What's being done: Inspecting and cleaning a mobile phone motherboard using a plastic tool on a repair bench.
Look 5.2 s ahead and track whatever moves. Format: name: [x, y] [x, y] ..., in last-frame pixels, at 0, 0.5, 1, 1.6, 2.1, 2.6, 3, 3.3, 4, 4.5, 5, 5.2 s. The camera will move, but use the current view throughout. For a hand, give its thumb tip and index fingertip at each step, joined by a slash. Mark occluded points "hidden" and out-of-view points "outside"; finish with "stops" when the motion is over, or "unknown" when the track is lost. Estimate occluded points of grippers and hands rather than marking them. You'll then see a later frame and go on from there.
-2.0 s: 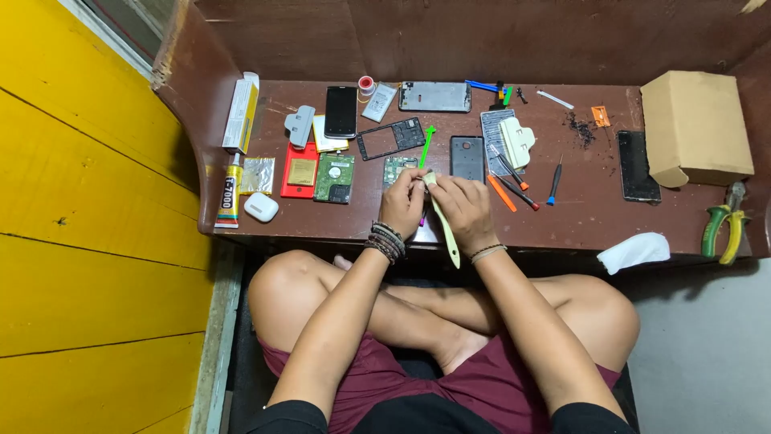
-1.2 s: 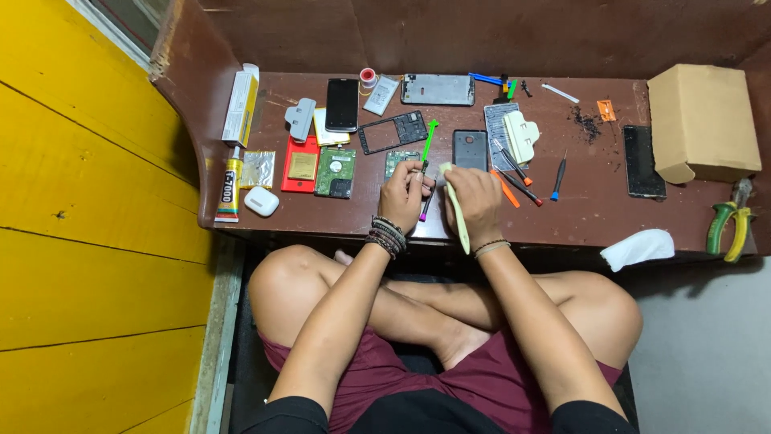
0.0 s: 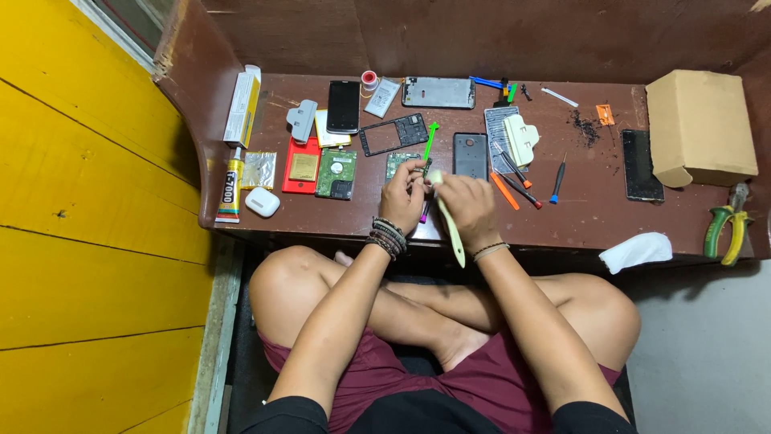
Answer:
small narrow circuit board: [425, 170] [424, 171] [427, 170] [427, 166] [418, 175] [410, 179] [413, 173] [414, 175] [427, 191] [428, 193] [426, 173] [430, 169]
left hand: [416, 179]/[424, 163] [415, 181]/[425, 165] [418, 183]/[428, 164] [415, 180]/[421, 157] [414, 177]/[421, 174] [416, 172]/[415, 171] [412, 174]/[409, 165] [411, 175]/[409, 167] [429, 189]/[435, 187] [440, 194]/[437, 188] [418, 178]/[423, 162] [418, 178]/[427, 164]
right hand: [435, 193]/[433, 181] [433, 192]/[435, 181] [430, 193]/[428, 185] [430, 191]/[426, 182] [437, 191]/[435, 180] [429, 196]/[422, 185] [435, 193]/[429, 181] [435, 192]/[433, 180] [440, 191]/[433, 173] [438, 192]/[434, 174] [438, 195]/[442, 167] [427, 202]/[428, 174]

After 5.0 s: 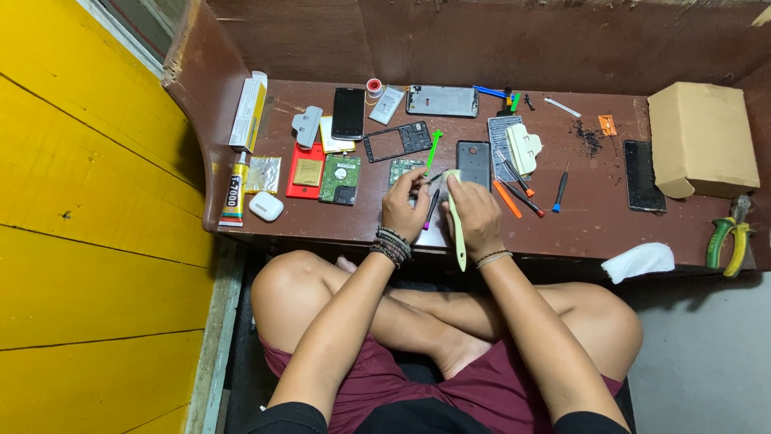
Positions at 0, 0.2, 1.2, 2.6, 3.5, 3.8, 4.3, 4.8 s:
right hand: [442, 201]/[447, 174] [431, 209]/[433, 180] [430, 206]/[430, 186] [445, 194]/[446, 178] [435, 203]/[434, 185] [434, 207]/[435, 187] [450, 192]/[452, 175] [458, 192]/[459, 172]

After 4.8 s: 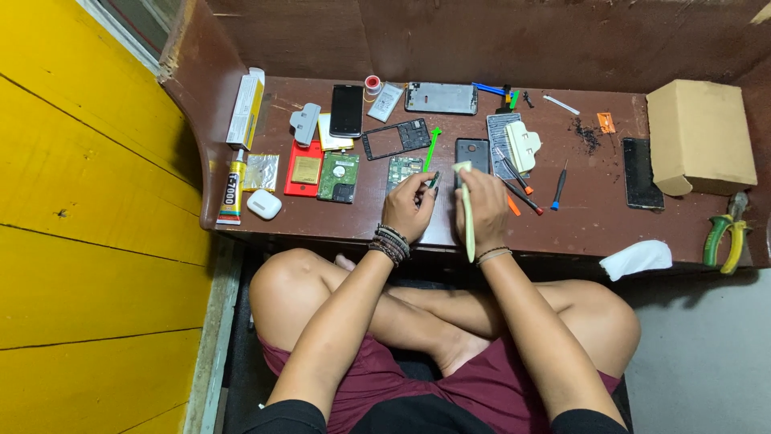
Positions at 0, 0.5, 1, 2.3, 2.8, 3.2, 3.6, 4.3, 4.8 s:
cream plastic cleaning brush: [467, 213] [454, 222] [459, 217] [468, 213] [455, 222] [453, 225] [454, 225] [455, 224] [461, 216]
right hand: [457, 189]/[458, 169] [436, 199]/[438, 178] [444, 192]/[446, 173] [453, 189]/[456, 174] [442, 199]/[446, 180] [439, 200]/[442, 181] [437, 203]/[439, 185] [440, 201]/[441, 184] [447, 190]/[448, 177]

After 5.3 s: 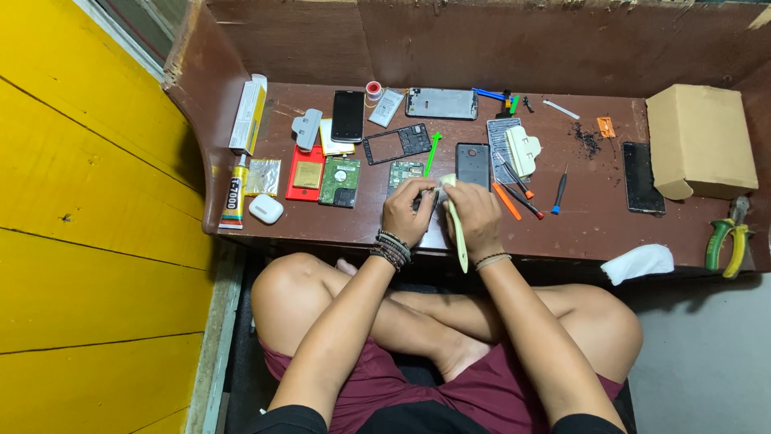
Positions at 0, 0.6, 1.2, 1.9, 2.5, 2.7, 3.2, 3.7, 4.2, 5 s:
cream plastic cleaning brush: [458, 224] [460, 222] [455, 227] [456, 226] [456, 231] [463, 223] [479, 218] [503, 210] [558, 207] [519, 182]
small narrow circuit board: [430, 189] [431, 184] [426, 182] [425, 184] [430, 184] [431, 184] [435, 187] [424, 181] [398, 178] [378, 163]
left hand: [430, 189]/[436, 188] [426, 187]/[429, 186] [420, 181]/[425, 182] [422, 183]/[425, 184] [423, 185]/[425, 184] [422, 185]/[426, 185] [429, 188]/[432, 187] [418, 184]/[422, 184] [398, 176]/[394, 173] [380, 172]/[377, 155]
right hand: [442, 201]/[444, 184] [443, 203]/[448, 180] [436, 207]/[437, 187] [437, 206]/[440, 186] [435, 213]/[438, 192] [447, 202]/[449, 184] [467, 199]/[470, 179] [499, 187]/[511, 173] [535, 197]/[539, 188] [519, 203]/[537, 178]

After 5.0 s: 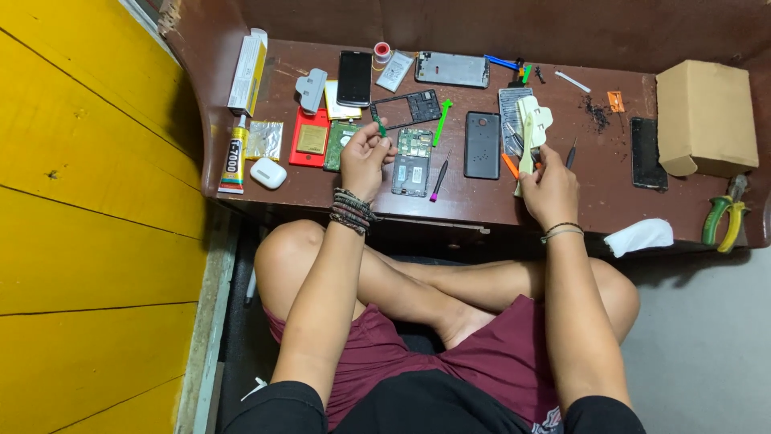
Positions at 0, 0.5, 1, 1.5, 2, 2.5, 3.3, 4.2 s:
small narrow circuit board: [382, 129] [406, 151] [428, 165] [447, 166] [451, 175] [452, 174] [452, 170] [448, 136]
opened phone body with green motherboard: [412, 162] [412, 162] [412, 162] [412, 162] [412, 162] [413, 148] [409, 138] [425, 134]
left hand: [384, 139]/[381, 121] [405, 145]/[406, 142] [420, 166]/[422, 159] [403, 184]/[403, 174] [404, 181]/[402, 177] [422, 178]/[403, 145] [423, 165]/[391, 120] [420, 164]/[419, 113]
right hand: [524, 176]/[544, 152] [503, 164]/[511, 147] [437, 174]/[439, 166] [450, 179]/[450, 169] [445, 181]/[449, 170] [446, 179]/[449, 171] [446, 180]/[450, 174] [445, 139]/[446, 136]

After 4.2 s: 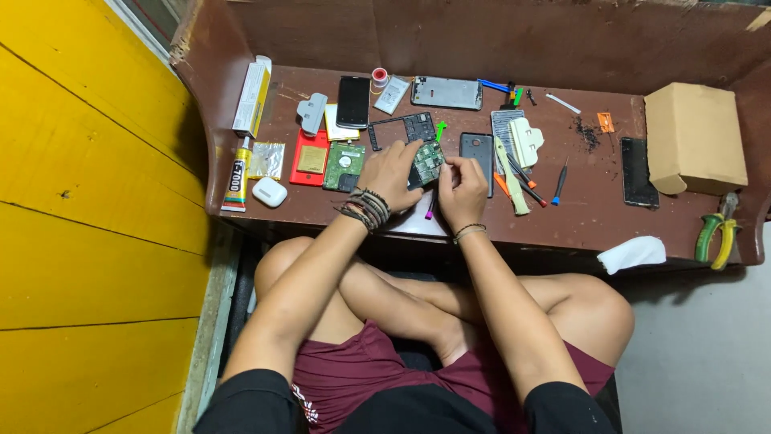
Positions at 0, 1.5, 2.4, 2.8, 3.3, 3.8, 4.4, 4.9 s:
left hand: [419, 189]/[418, 140] [419, 173]/[418, 151] [418, 175]/[422, 152] stops

